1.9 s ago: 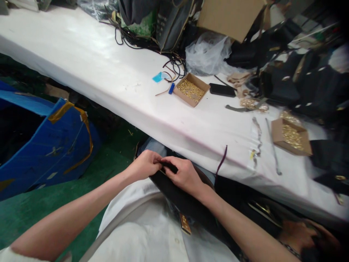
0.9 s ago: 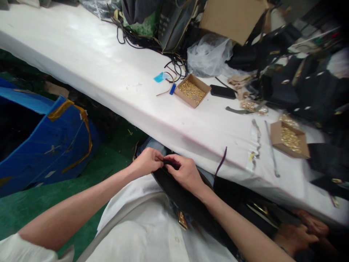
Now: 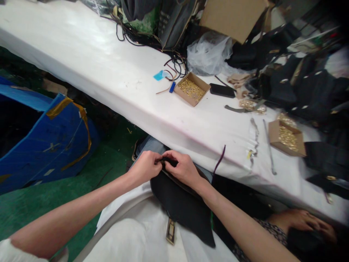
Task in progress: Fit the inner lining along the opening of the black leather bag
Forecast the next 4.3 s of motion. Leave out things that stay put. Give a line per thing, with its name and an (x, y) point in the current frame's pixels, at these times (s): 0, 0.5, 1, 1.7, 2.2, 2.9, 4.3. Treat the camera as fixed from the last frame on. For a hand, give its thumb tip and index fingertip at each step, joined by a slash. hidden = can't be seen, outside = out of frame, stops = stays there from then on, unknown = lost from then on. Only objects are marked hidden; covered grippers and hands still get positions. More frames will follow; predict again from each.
black leather bag: (182, 198) (184, 191) (183, 191) (183, 192) (181, 192) stops
left hand: (158, 164)/(158, 168) (163, 159)/(161, 164) (162, 159)/(157, 163) (160, 160)/(161, 161) (160, 161)/(160, 163) (156, 162)/(157, 164) (154, 164)/(156, 164)
right hand: (167, 163)/(162, 158) (169, 160)/(165, 155) (167, 159)/(164, 154) (165, 162)/(161, 155) (163, 161)/(160, 156) (161, 162)/(158, 156) (158, 164)/(155, 157)

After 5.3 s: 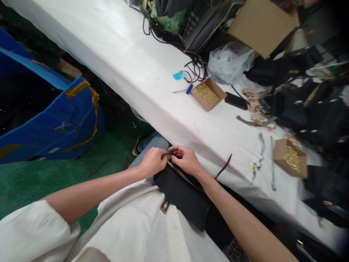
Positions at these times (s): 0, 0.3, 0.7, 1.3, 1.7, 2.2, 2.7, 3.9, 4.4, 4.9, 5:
right hand: (171, 157)/(169, 151) (170, 156)/(168, 151) (170, 158)/(169, 150) (171, 159)/(167, 152) (169, 160)/(166, 151) (170, 158)/(166, 153) (170, 160)/(165, 155) (168, 161)/(166, 154) (168, 161)/(166, 155) (169, 162)/(162, 154) (168, 162)/(161, 154)

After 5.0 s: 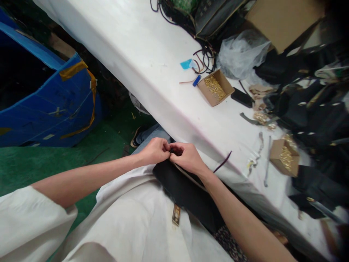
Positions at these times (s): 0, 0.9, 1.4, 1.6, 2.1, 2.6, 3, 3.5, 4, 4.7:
black leather bag: (187, 188) (188, 188) (187, 189) (186, 190) (186, 192) (188, 192) (191, 192) (195, 191) (200, 193) (232, 197)
left hand: (166, 154)/(169, 153) (165, 155)/(173, 151) (165, 157)/(170, 154) (166, 159)/(172, 156) (165, 161)/(171, 159) (168, 161)/(175, 160) (172, 161)/(177, 159) (177, 159)/(183, 155) (183, 159)/(189, 158) (233, 164)/(223, 153)
right hand: (172, 155)/(165, 147) (172, 160)/(169, 145) (176, 156)/(181, 151) (177, 158)/(178, 158) (172, 161)/(170, 164) (173, 159)/(173, 159) (176, 157)/(177, 157) (180, 157)/(181, 155) (187, 161)/(186, 158) (213, 159)/(209, 161)

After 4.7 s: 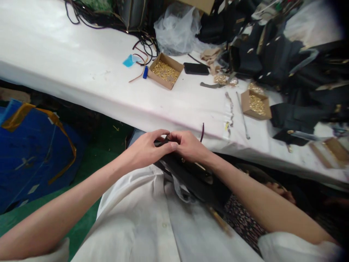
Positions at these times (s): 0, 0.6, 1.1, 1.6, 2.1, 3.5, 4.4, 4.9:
black leather bag: (190, 173) (187, 177) (179, 178) (178, 178) (181, 176) (177, 171) (173, 167) (171, 168)
left hand: (175, 144)/(173, 136) (167, 152)/(164, 154) (160, 151)/(154, 157) (159, 150)/(152, 157) (158, 149)/(165, 143) (152, 151)/(155, 157) (147, 153)/(144, 158) (146, 154)/(146, 159)
right hand: (167, 145)/(168, 148) (167, 149)/(167, 151) (161, 150)/(161, 151) (161, 151)/(158, 152) (161, 150)/(162, 153) (155, 155)/(156, 157) (152, 156)/(153, 153) (152, 152)/(155, 149)

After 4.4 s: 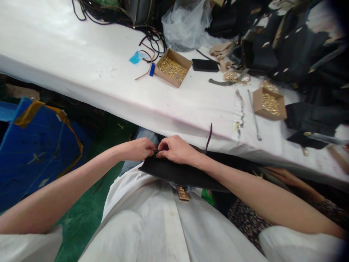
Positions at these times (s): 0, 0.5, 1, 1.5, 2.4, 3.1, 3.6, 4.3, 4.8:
black leather bag: (180, 169) (178, 169) (179, 170) (186, 161) (183, 158) (190, 152) (188, 156) (183, 161) (184, 162)
left hand: (153, 153)/(150, 158) (152, 154)/(152, 159) (156, 152)/(156, 154) (161, 148)/(161, 150) (166, 148)/(162, 150) (165, 148)/(162, 148) unknown
right hand: (158, 156)/(159, 154) (158, 153)/(161, 149) (164, 173)/(166, 156) (169, 163)/(172, 153) (182, 135)/(182, 129) (178, 67)/(181, 63) (187, 53)/(184, 59) (207, 89)/(207, 87) (205, 105)/(203, 104)

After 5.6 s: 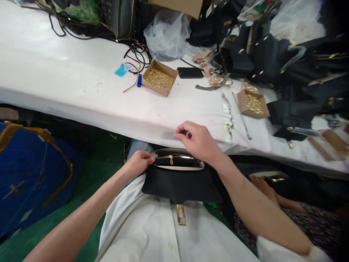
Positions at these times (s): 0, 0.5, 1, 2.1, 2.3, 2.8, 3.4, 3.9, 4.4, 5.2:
black leather bag: (177, 176) (171, 182) (168, 188) (160, 194) (160, 194) (162, 195) (166, 197) (174, 202) (176, 203) (185, 168)
left hand: (156, 159)/(151, 165) (153, 159)/(152, 164) (149, 164)/(149, 167) (144, 167)/(140, 171) (144, 167)/(139, 171) (147, 166)/(142, 172) (149, 166)/(147, 173) (152, 169)/(154, 175) (147, 171)/(152, 163) (170, 196)/(157, 135)
right hand: (177, 134)/(178, 135) (156, 162)/(156, 164) (153, 164)/(153, 166) (148, 169)/(147, 171) (148, 169)/(147, 171) (150, 170)/(150, 166) (152, 169)/(150, 165) (155, 177)/(155, 171) (154, 178)/(156, 177) (209, 152)/(195, 152)

